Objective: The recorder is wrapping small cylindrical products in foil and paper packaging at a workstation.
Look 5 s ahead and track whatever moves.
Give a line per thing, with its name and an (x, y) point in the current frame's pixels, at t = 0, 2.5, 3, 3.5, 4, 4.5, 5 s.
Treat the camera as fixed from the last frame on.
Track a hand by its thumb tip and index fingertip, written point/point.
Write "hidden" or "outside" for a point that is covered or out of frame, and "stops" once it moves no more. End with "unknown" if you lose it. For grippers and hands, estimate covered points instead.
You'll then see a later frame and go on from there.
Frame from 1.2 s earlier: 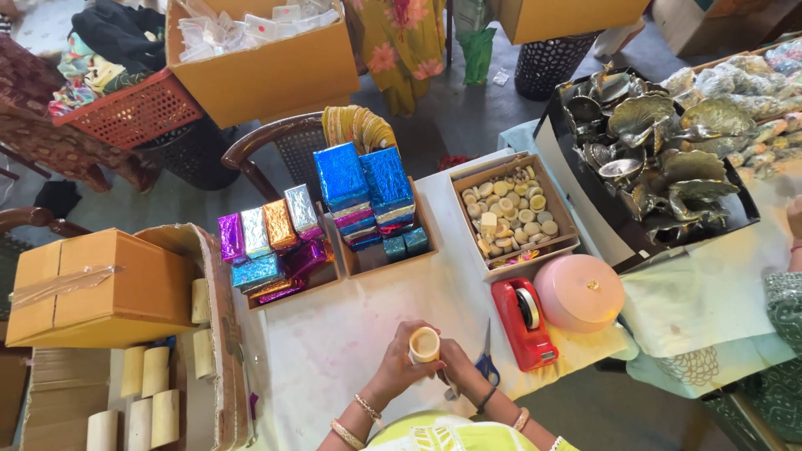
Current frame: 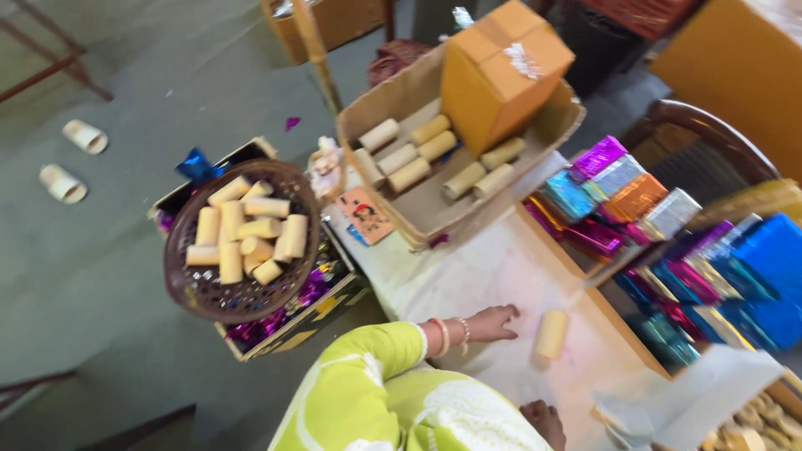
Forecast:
blue and silver foil sheet: (198, 167) (223, 192) (380, 185) (529, 281) (557, 314) (560, 310) (550, 312)
left hand: (515, 334)/(516, 311) (260, 213)/(253, 213) (376, 233)/(374, 232) (504, 337)/(505, 334) (553, 320)/(558, 286) (550, 324)/(558, 299) (549, 310)/(545, 305)

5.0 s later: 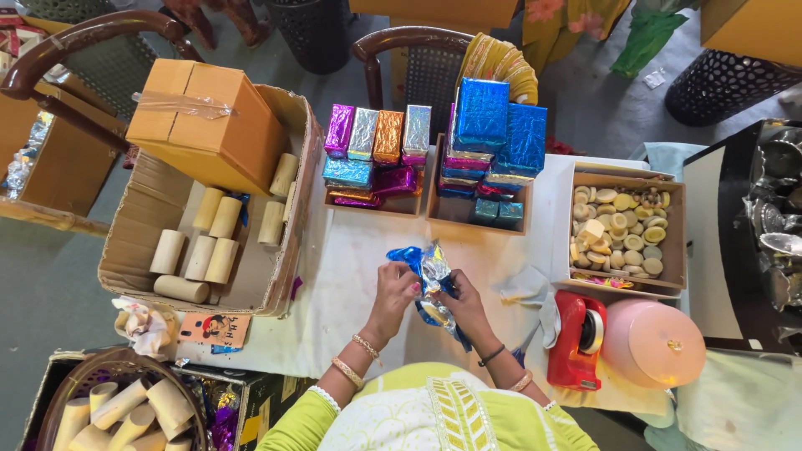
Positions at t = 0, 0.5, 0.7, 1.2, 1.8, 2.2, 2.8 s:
blue and silver foil sheet: (431, 283) (435, 292) (433, 287) (451, 279) (466, 296) (432, 281) (439, 295)
left hand: (421, 289)/(419, 284) (422, 291)/(412, 290) (417, 287)/(409, 287) (379, 268)/(368, 269) (415, 292)/(406, 280) (421, 301)/(414, 263) (395, 261)/(394, 257)
right hand: (436, 293)/(441, 282) (448, 289)/(449, 282) (454, 283)/(457, 279) (502, 271)/(497, 267) (428, 322)/(431, 298) (444, 286)/(447, 276) (488, 269)/(492, 268)

